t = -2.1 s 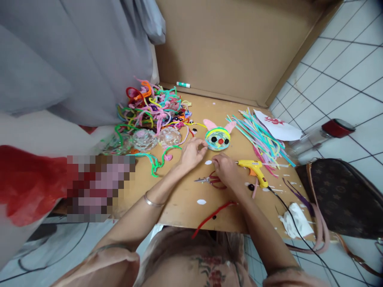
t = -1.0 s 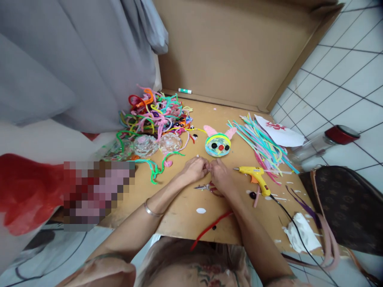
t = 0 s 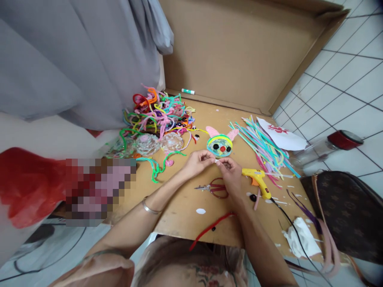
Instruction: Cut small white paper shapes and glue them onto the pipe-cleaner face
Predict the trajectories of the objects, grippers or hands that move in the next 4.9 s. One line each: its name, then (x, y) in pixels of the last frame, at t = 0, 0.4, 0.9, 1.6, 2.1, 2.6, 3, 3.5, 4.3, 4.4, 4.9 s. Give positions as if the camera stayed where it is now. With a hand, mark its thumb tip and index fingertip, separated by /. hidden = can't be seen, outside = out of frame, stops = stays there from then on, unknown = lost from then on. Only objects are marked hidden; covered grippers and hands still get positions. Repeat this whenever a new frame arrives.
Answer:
red-handled scissors: (212, 187) (212, 187) (212, 187) (212, 187) (212, 187) (212, 187) (212, 187) (212, 187) (209, 188) (208, 188) (223, 180)
small white paper oval: (217, 161) (217, 159) (218, 148) (215, 146) (216, 146) (216, 145) (216, 145) (216, 145) (207, 150) stops
left hand: (214, 160)/(214, 161) (214, 158)/(215, 157) (214, 149)/(214, 150) (212, 146)/(213, 148) (213, 146)/(214, 147) (213, 146)/(214, 147) (210, 141)/(212, 143) (211, 143)/(213, 143) (205, 152)/(204, 153) (204, 152)/(204, 152) (208, 152)/(207, 153)
right hand: (217, 162)/(218, 163) (218, 161)/(219, 163) (221, 149)/(220, 152) (220, 145)/(220, 150) (220, 146)/(221, 151) (221, 145)/(221, 149) (221, 145)/(222, 149) (221, 146)/(222, 151) (219, 190)/(211, 187) (219, 191)/(211, 186) (218, 183)/(220, 171)

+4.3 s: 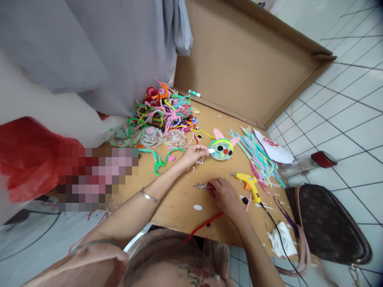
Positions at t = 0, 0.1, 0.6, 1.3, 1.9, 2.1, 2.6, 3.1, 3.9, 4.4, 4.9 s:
red-handled scissors: (208, 187) (208, 187) (226, 180) (218, 181) (218, 184) (218, 184) (216, 184) (212, 191) stops
yellow hot glue gun: (249, 183) (249, 183) (249, 183) (249, 183) (249, 183) (249, 183) (249, 183) (250, 183) (253, 171) (250, 169) (254, 168)
small white paper oval: (211, 151) (211, 151) (213, 152) (218, 162) (218, 164) (218, 165) (216, 161) (219, 164) (220, 162) stops
left hand: (209, 152)/(208, 153) (209, 152)/(208, 153) (213, 153)/(210, 154) (218, 163)/(215, 163) (217, 165)/(216, 166) (217, 167)/(216, 167) (218, 163)/(214, 163) (222, 166)/(217, 165) (219, 163)/(216, 166) (221, 165)/(217, 169) (223, 165)/(219, 169)
right hand: (216, 190)/(208, 187) (216, 191)/(208, 186) (219, 182)/(220, 172) (211, 177)/(211, 170) (212, 178)/(210, 173) (212, 180)/(210, 175) (214, 191)/(215, 184) (244, 183)/(256, 187) (246, 175)/(255, 178) (244, 174)/(253, 176) (248, 174)/(256, 175)

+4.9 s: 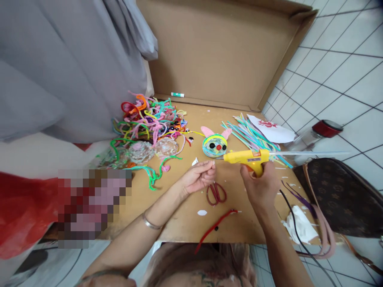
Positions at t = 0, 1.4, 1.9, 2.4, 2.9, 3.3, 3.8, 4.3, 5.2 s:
red-handled scissors: (215, 191) (215, 191) (215, 191) (214, 189) (223, 187) (230, 186) (226, 191) (227, 190) (230, 193)
yellow hot glue gun: (250, 159) (248, 179) stops
small white paper oval: (214, 161) (210, 146) (209, 146) (205, 147) (208, 153) (212, 165) (212, 169) (212, 172) (214, 169)
left hand: (215, 163)/(213, 169) (210, 146)/(208, 148) (210, 148)/(209, 151) (205, 148)/(202, 150) (209, 154)/(206, 155) (212, 166)/(211, 165) (212, 170)/(211, 169) (213, 174)/(211, 172) (213, 170)/(211, 168)
right hand: (245, 166)/(254, 165) (211, 146)/(212, 149) (209, 147)/(211, 151) (219, 194)/(218, 189) (223, 195)/(218, 182) (229, 190)/(225, 179) (228, 189)/(218, 186) (219, 194)/(217, 182) (225, 199)/(222, 189)

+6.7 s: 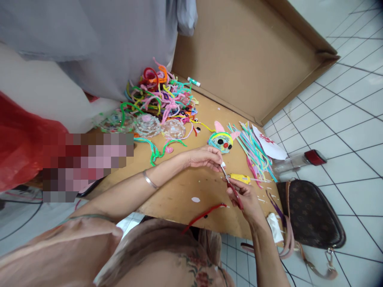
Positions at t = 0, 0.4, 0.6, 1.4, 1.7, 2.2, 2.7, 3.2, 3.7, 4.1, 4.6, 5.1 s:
red-handled scissors: (231, 187) (221, 186) (217, 184) (216, 188) stops
small white paper oval: (223, 164) (220, 153) (217, 143) (215, 138) stops
left hand: (223, 164)/(220, 163) (221, 154)/(219, 153) (218, 145)/(215, 145) (216, 140)/(213, 141) (215, 140)/(214, 141) (217, 139)/(215, 141) (217, 140)/(216, 142) (218, 141)/(217, 143) (218, 142)/(216, 141) (217, 142)/(216, 141) (217, 142)/(216, 141) (214, 142)/(212, 137)
right hand: (225, 189)/(221, 180) (220, 195)/(217, 182) (220, 192)/(216, 181) (223, 141)/(217, 139) (223, 142)/(217, 141) (223, 142)/(219, 142) (223, 142)/(220, 143) (222, 141)/(220, 142) (222, 141)/(220, 142) (223, 141)/(219, 142) (222, 141)/(220, 140) (221, 141)/(221, 137)

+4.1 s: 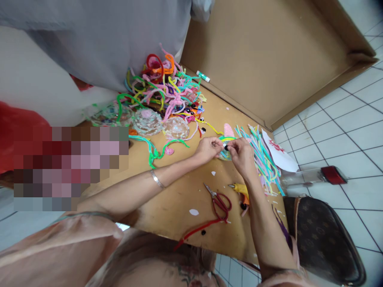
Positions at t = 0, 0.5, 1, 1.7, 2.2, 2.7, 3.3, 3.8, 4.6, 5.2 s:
tiny white paper scrap: (213, 173) (213, 173) (213, 173) (213, 173) (213, 173) (213, 173) hidden hidden (227, 166) (226, 164)
left hand: (224, 148)/(223, 147) (223, 148)/(223, 147) (220, 147)/(219, 141) (223, 146)/(221, 140) (223, 146)/(220, 141) (219, 144)/(218, 140) (217, 146)/(217, 141) (216, 150)/(217, 145) (228, 167)/(225, 169) (229, 168)/(225, 168)
right hand: (231, 147)/(227, 148) (229, 147)/(228, 147) (229, 148)/(229, 143) (229, 147)/(230, 140) (231, 148)/(230, 142) (222, 170)/(217, 170) (217, 176)/(212, 174) (218, 178)/(211, 177) (235, 167)/(232, 168) (235, 166)/(232, 169)

